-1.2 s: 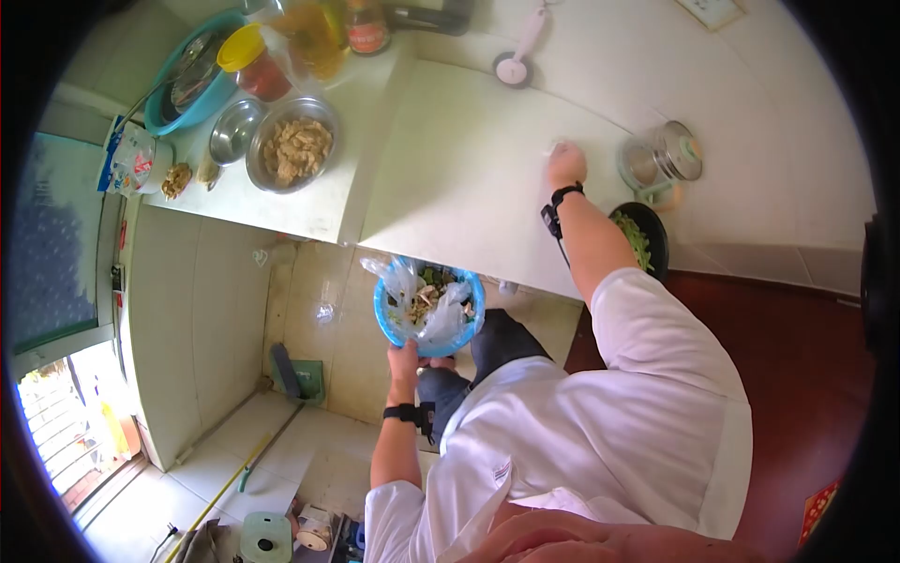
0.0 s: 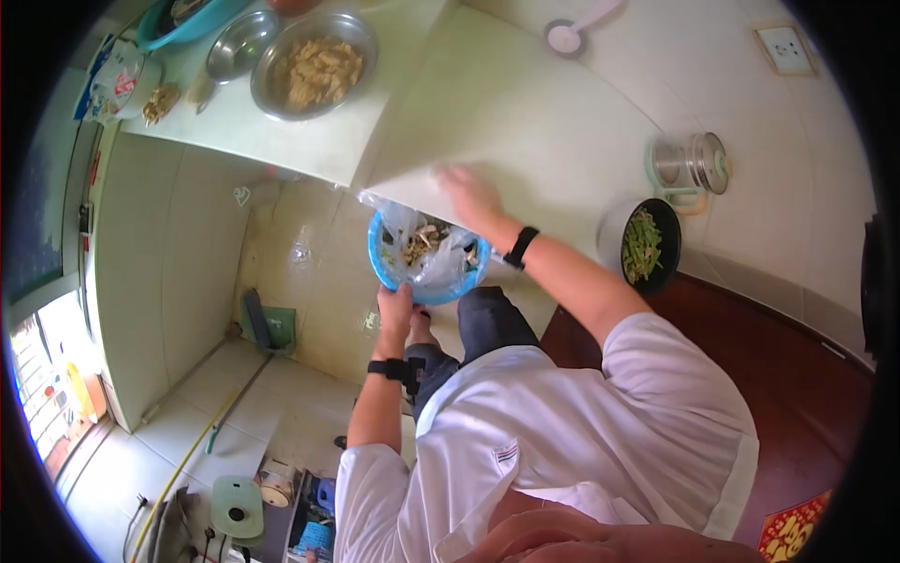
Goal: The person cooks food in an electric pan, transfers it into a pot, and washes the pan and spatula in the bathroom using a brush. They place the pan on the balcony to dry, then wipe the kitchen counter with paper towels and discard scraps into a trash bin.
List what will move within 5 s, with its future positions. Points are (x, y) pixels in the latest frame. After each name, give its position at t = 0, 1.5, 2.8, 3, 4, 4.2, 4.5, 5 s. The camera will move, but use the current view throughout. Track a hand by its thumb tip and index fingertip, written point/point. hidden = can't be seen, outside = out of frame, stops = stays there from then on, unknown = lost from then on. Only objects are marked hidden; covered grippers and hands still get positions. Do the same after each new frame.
blue trash bin with plastic liner: (429, 252) (425, 254) (403, 248) (404, 250) (390, 260) (388, 265) (380, 273) (381, 275)
crumpled white paper towel: (442, 176) (486, 221) hidden hidden (423, 239) (455, 161) (420, 90) (563, 156)
steel bowl of meat pieces: (314, 66) (314, 66) (314, 66) (314, 66) (314, 66) (314, 66) (325, 60) (518, 102)
left hand: (407, 284)/(405, 278) (399, 285)/(399, 279) (388, 287)/(388, 283) (387, 286)/(386, 281) (376, 300)/(376, 293) (373, 306)/(372, 298) (366, 314)/(366, 306) (368, 316)/(368, 308)
right hand: (454, 187)/(442, 175) (500, 214)/(494, 193) (456, 62)/(439, 46) (418, 167)/(403, 155) (425, 227)/(411, 226) (446, 134)/(427, 154) (399, 56)/(407, 72) (560, 129)/(558, 139)

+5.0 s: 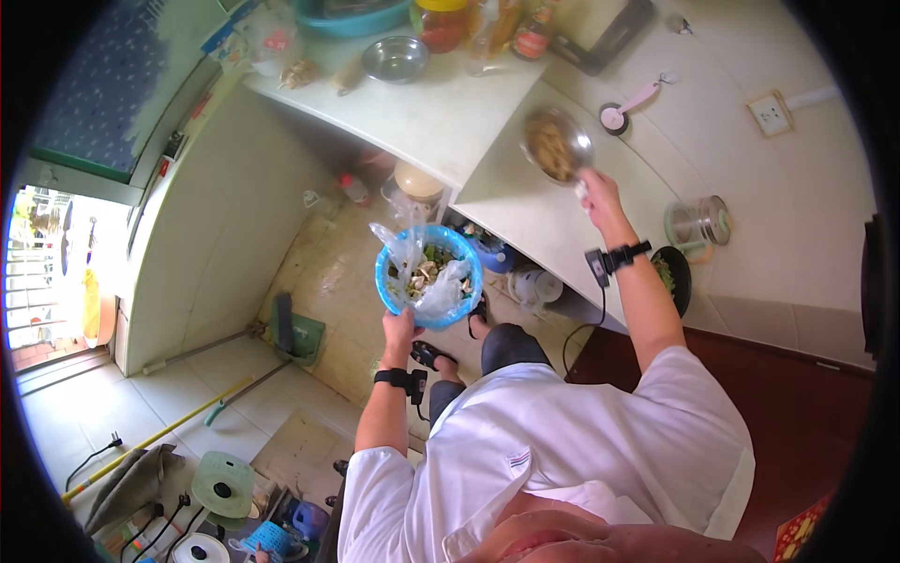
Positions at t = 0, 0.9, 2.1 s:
blue trash bin with plastic liner: (427, 276) (425, 257) (459, 262)
crumpled white paper towel: (582, 190) (582, 152) hidden
steel bowl of meat pieces: (557, 144) (637, 230) (637, 230)
left hand: (410, 308)/(409, 304) (400, 290)/(399, 286) (424, 290)/(422, 282)
right hand: (581, 170)/(580, 178) (585, 139)/(582, 129) (579, 173)/(579, 168)

